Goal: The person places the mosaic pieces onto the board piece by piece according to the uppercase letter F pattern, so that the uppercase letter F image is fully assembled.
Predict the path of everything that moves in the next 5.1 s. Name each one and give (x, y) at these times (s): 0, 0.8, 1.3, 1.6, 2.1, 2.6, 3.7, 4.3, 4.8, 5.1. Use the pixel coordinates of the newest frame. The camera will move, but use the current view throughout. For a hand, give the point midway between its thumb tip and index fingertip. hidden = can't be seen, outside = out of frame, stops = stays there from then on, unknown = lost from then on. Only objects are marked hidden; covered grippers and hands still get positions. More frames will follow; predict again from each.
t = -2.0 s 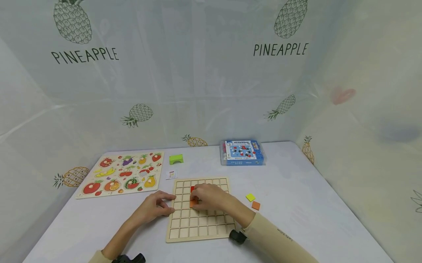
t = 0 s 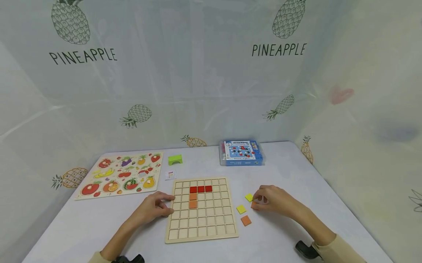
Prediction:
orange square tile: (255, 205) (254, 206) (255, 206) (254, 204) (246, 199) (229, 197) (197, 209) (193, 212) stops
right hand: (255, 207) (257, 210) (257, 210) (256, 208) (248, 204) (229, 203) (197, 214) (192, 216) stops

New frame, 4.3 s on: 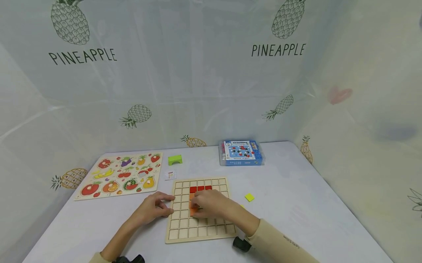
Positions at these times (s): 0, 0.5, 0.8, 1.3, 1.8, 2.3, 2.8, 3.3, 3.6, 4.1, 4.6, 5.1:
orange square tile: (246, 220) (246, 220) (246, 220) (246, 220) (246, 220) (245, 220) (245, 220) (245, 220) (245, 219) (243, 213) (231, 210) (214, 213)
right hand: (193, 216) (192, 217) (192, 217) (210, 207) (237, 215) (246, 222) (248, 224) (248, 224) (247, 224) (245, 217) (232, 215) (215, 217)

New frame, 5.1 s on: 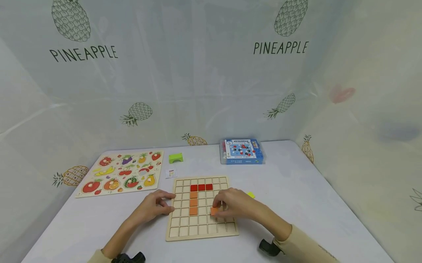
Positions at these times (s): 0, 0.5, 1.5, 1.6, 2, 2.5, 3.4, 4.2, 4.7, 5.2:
orange square tile: (215, 211) (202, 216) (193, 219) stops
right hand: (215, 216) (202, 221) (193, 224) (193, 224) (193, 224) (204, 216) (241, 210) stops

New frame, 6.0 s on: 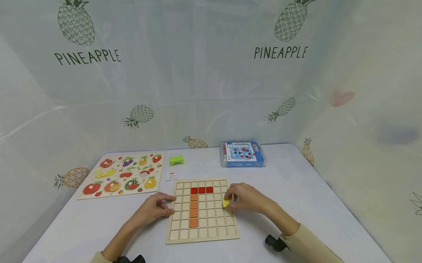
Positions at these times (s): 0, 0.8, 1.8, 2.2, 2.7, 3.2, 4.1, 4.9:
yellow square tile: (226, 203) (209, 202) (202, 204) stops
right hand: (227, 208) (208, 206) (201, 208) (202, 208) (203, 208) (222, 201) (252, 201) (252, 204)

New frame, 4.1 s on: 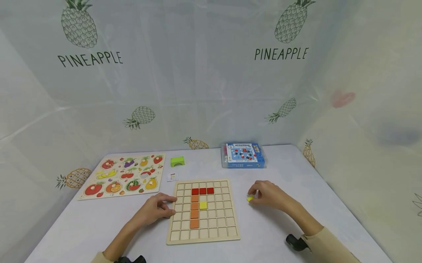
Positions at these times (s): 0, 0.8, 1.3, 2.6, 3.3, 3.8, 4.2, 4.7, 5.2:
yellow square tile: (250, 199) (251, 200) (252, 200) (242, 196) (227, 199) (218, 203) (213, 204) stops
right hand: (252, 202) (253, 205) (253, 205) (244, 200) (228, 203) (218, 207) (212, 209) stops

